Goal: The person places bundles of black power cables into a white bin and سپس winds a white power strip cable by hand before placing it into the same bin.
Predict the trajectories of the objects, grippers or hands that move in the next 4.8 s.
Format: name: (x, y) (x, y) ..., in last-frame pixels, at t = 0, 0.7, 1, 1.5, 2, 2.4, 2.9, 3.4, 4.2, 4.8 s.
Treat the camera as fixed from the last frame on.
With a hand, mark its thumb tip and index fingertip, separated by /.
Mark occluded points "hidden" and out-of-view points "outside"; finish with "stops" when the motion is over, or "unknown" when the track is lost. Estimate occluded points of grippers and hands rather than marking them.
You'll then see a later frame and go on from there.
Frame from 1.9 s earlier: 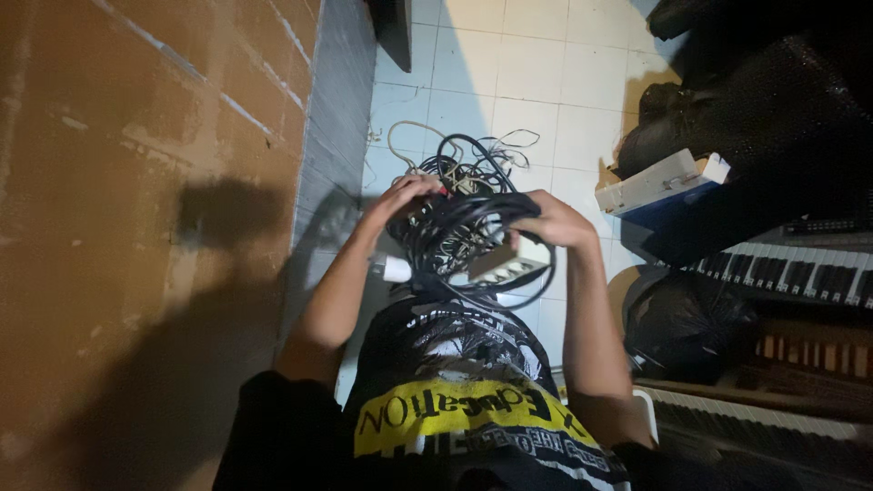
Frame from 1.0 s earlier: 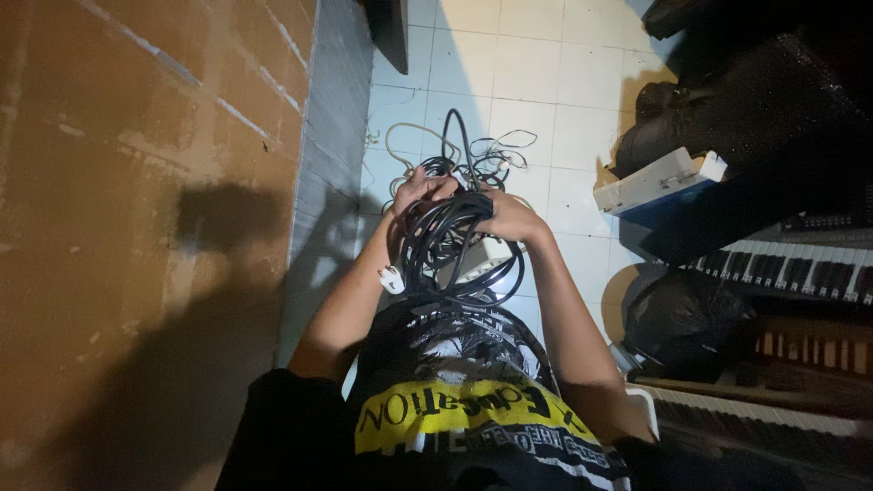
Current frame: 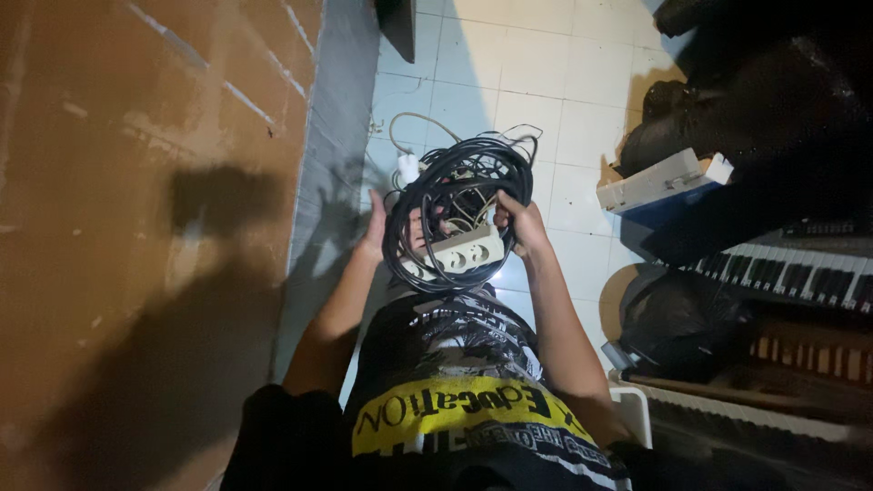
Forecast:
coiled black extension cord with white power strip: (454, 218) (436, 224) (424, 239) (445, 268) (492, 384) (518, 489) outside outside outside outside
left hand: (370, 190)/(439, 213) (406, 214)/(408, 218) (392, 231)/(395, 233) (417, 246)/(421, 250) (474, 354)/(473, 356) (518, 455)/(518, 456) outside outside outside outside
right hand: (500, 192)/(500, 204) (461, 212)/(462, 227) (451, 234)/(450, 236) (474, 268)/(474, 280) (519, 404)/(519, 399) outside outside outside outside outside

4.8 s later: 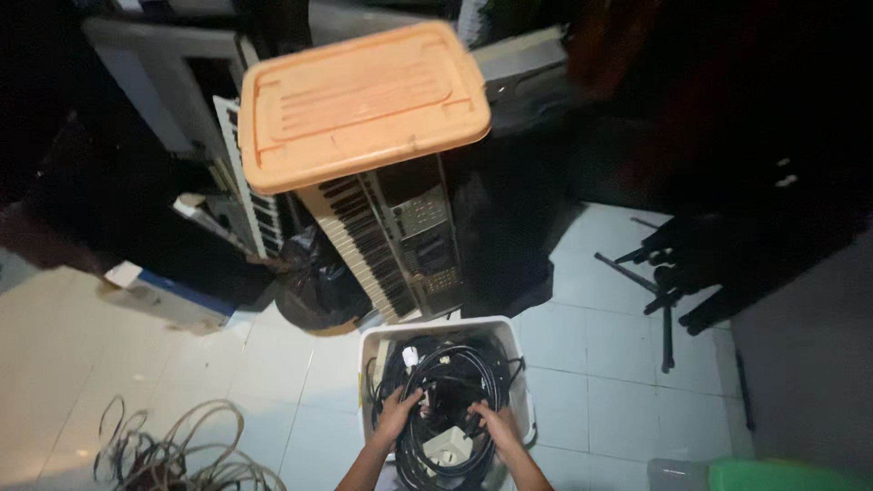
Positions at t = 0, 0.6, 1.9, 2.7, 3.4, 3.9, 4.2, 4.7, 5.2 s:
coiled black extension cord with white power strip: (447, 416) (436, 392) (445, 379) (433, 375) stops
left hand: (420, 384)/(409, 384) (415, 356)/(412, 359) (434, 405)/(417, 380) (403, 462)/(402, 441) (369, 454)/(367, 432) outside outside outside outside
right hand: (472, 400)/(475, 414) (460, 377)/(452, 381) (459, 392)/(468, 391) (407, 447)/(413, 436) (422, 445)/(430, 414) outside/(442, 484) outside outside outside

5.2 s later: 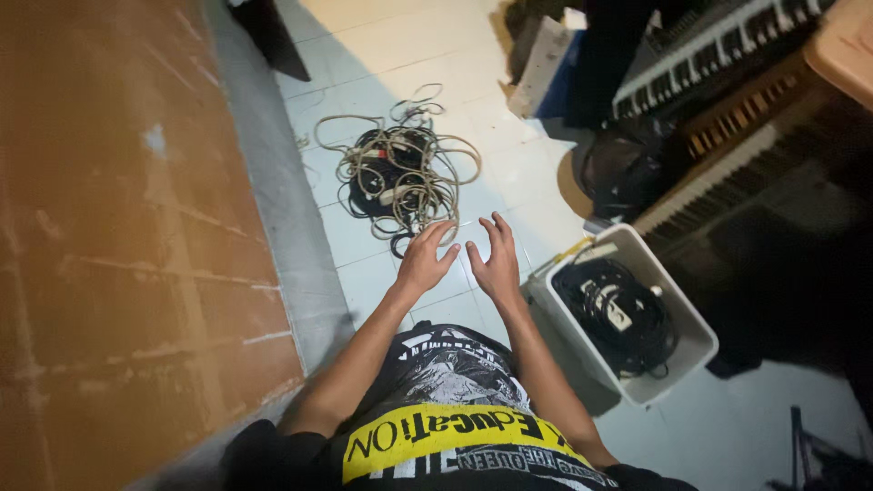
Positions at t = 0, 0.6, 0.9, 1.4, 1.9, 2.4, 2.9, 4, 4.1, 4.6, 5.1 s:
off-white power strip cable: (409, 177) (409, 177) (409, 177) (409, 177) (409, 177) (409, 177) (409, 177) (420, 189) (420, 192) (429, 205) (427, 205)
left hand: (458, 246)/(453, 221) (473, 218)/(461, 195) (459, 213)/(445, 188) (393, 137)/(376, 110) (354, 81)/(333, 52) (364, 78)/(343, 52) (366, 105)/(354, 83) (411, 199)/(406, 201) (415, 201)/(409, 204) (420, 216)/(416, 219) (418, 220)/(412, 219)
right hand: (470, 246)/(482, 220) (495, 209)/(502, 179) (485, 192)/(489, 161) (428, 111)/(431, 77) (385, 63)/(388, 30) (389, 48)/(390, 23) (387, 86)/(393, 68) (415, 188)/(425, 170) (414, 193)/(427, 176) (419, 218)/(422, 219) (415, 205)/(418, 195)

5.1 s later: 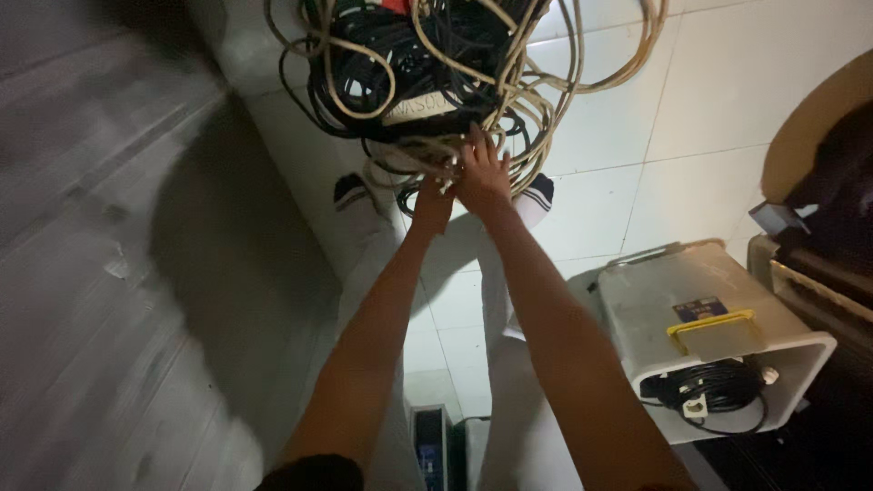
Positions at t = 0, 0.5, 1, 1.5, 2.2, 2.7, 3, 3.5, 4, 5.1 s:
off-white power strip cable: (480, 136) (480, 172) (448, 313) outside outside outside outside hidden hidden outside
left hand: (455, 187)/(443, 169) (453, 235)/(442, 220) (422, 390)/(398, 346) outside outside outside outside unknown
right hand: (454, 174)/(465, 143) (448, 246)/(457, 239) (474, 435)/(488, 417) outside unknown

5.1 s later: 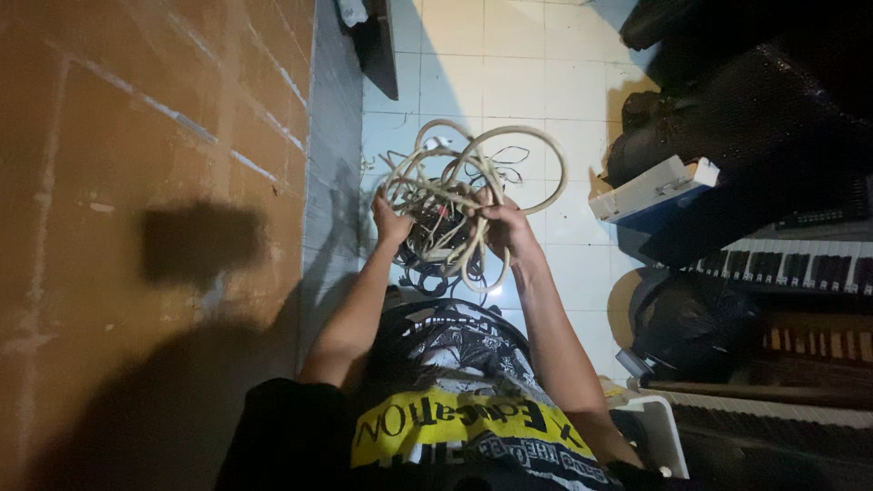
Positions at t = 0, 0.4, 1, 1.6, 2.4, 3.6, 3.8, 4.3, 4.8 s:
off-white power strip cable: (457, 202) (461, 209) (478, 196) (474, 155) (506, 167) (487, 199) (487, 201) (473, 196) (460, 196)
left hand: (411, 207)/(381, 183) (435, 222)/(424, 204) (422, 199)/(417, 200) (442, 173)/(441, 178) (491, 188)/(498, 191) (402, 201)/(423, 212) (419, 191)/(434, 193) (389, 158)/(447, 180) (399, 145)/(452, 156)
right hand: (487, 212)/(483, 202) (482, 226)/(477, 216) (513, 227)/(496, 198) (503, 202)/(502, 182) (488, 213)/(505, 183) (509, 259)/(508, 191) (514, 249)/(508, 189) (490, 247)/(491, 202) (476, 242)/(467, 207)

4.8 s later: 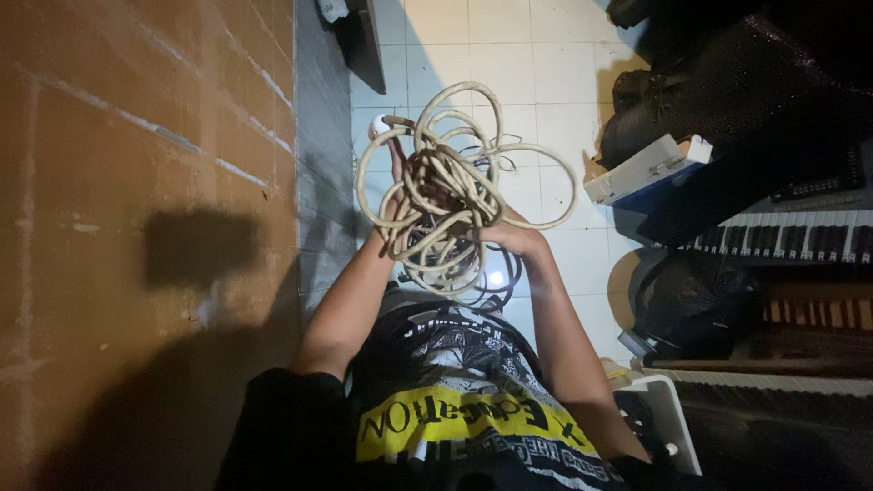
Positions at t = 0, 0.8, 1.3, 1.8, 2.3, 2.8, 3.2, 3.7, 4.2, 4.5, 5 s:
off-white power strip cable: (450, 191) (455, 187) (464, 181) (482, 165) (525, 155) (572, 167) (552, 179) (540, 180) (463, 216) (466, 200) (470, 201)
left hand: (386, 143)/(439, 152) (407, 161)/(446, 171) (437, 220)/(457, 232) (445, 228)/(461, 236) (459, 253)/(466, 261) (425, 286)/(423, 276) (419, 230)/(411, 228) (428, 174)/(425, 178) (449, 183)/(459, 187) (438, 171)/(452, 167) (442, 166)/(462, 175)
right hand: (468, 237)/(459, 202) (474, 232)/(464, 203) (480, 230)/(475, 198) (497, 223)/(477, 201) (530, 199)/(523, 190) (571, 198)/(561, 183) (563, 219)/(555, 207) (558, 227)/(550, 208) (492, 263)/(478, 234) (488, 251)/(479, 210) (484, 247)/(489, 190)

